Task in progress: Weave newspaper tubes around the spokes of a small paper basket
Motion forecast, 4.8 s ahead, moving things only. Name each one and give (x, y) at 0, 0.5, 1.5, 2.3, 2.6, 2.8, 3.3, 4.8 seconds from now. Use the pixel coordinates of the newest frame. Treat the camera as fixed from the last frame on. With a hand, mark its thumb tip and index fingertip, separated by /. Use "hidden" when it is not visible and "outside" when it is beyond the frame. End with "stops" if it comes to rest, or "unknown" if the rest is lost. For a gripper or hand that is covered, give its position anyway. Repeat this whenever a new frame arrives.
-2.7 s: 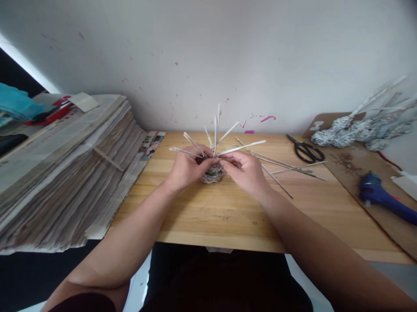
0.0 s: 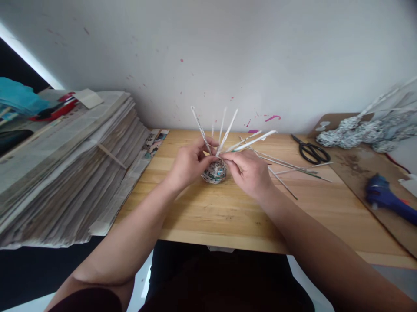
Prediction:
left hand: (217, 158)/(216, 146) (219, 161)/(216, 160) (221, 163)/(220, 155) (223, 161)/(218, 161) (223, 159)/(215, 160) (222, 158)/(220, 155) (224, 159)/(221, 158) (224, 154)/(224, 162)
right hand: (229, 159)/(219, 159) (228, 161)/(223, 159) (233, 152)/(232, 156) (224, 157)/(227, 147) (225, 157)/(228, 160) (226, 159)/(227, 160) (226, 158)/(223, 162) (222, 161)/(224, 158)

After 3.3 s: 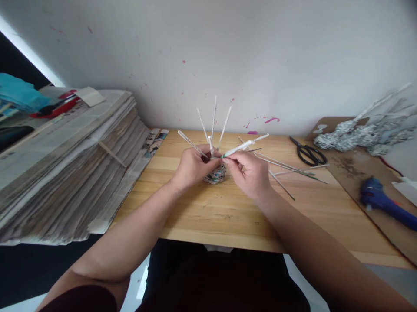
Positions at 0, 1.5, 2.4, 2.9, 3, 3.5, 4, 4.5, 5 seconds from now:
left hand: (224, 160)/(221, 158) (224, 154)/(224, 162) (221, 148)/(223, 152) (219, 149)/(217, 157) (218, 149)/(217, 157) (201, 139)/(197, 157) (217, 164)/(219, 162) (216, 166)/(219, 161) (222, 172)/(224, 165)
right hand: (226, 159)/(223, 162) (222, 161)/(224, 158) (224, 160)/(222, 164) (221, 165)/(220, 166) (223, 165)/(220, 166) (220, 168)/(218, 170) (222, 165)/(218, 167) (224, 161)/(229, 172) (228, 149)/(228, 155)

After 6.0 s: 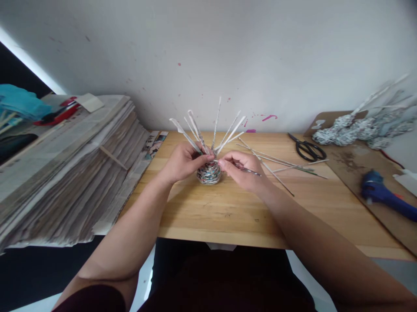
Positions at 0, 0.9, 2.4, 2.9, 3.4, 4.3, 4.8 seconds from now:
left hand: (217, 158)/(213, 160) (220, 162)/(213, 162) (215, 160)/(214, 163) (215, 159)/(213, 162) (216, 160)/(216, 152) (208, 154)/(218, 143) (211, 156)/(212, 157)
right hand: (218, 162)/(220, 168) (218, 158)/(225, 161) (222, 161)/(219, 157) (219, 160)/(215, 162) (219, 158)/(219, 163) (217, 159)/(213, 160) (219, 159)/(213, 158)

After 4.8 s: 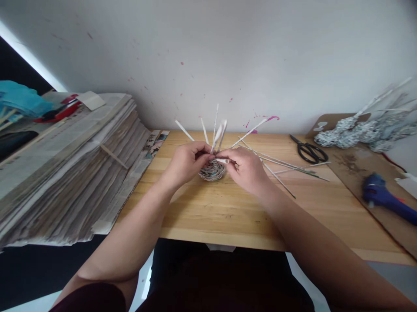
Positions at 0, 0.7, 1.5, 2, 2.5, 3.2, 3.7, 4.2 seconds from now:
small woven newspaper basket with spokes: (212, 168) (213, 168) (214, 168) (212, 167) (212, 166) (214, 166) (213, 165) (218, 161)
right hand: (221, 160)/(215, 159) (219, 160)/(215, 161) (221, 158)/(218, 163) (220, 157)/(217, 161) (227, 157)/(218, 158) (225, 156)/(222, 160) (225, 152)/(227, 153) unknown

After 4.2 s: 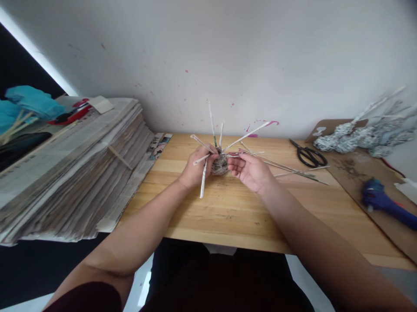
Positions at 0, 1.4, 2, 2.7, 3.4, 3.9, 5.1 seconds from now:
small woven newspaper basket with spokes: (219, 164) (219, 172) (216, 174) (216, 174) (216, 173) stops
left hand: (216, 154)/(217, 157) (224, 158)/(218, 162) (223, 158)/(218, 160) (222, 163)/(216, 163) (218, 168)/(217, 162) (217, 165)/(220, 165) (221, 168)/(221, 167)

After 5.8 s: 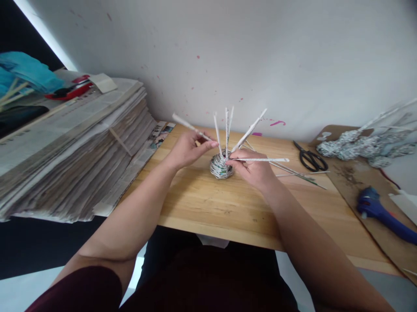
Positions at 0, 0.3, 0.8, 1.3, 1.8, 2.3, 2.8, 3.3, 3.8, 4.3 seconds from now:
left hand: (221, 146)/(214, 148) (219, 148)/(220, 146) (231, 162)/(228, 159) (231, 162)/(225, 157) (228, 156)/(220, 158) (229, 156)/(224, 159) (230, 160)/(226, 162) (231, 158)/(226, 160) (231, 157)/(226, 157) (230, 155)/(224, 157)
right hand: (226, 161)/(228, 164) (227, 161)/(228, 163) (229, 160)/(227, 163) (233, 158)/(229, 152) (239, 153)/(236, 157) (237, 151)/(236, 151) (234, 155)/(231, 149) (234, 155)/(236, 156) (248, 136)/(234, 151) (231, 150)/(231, 151)

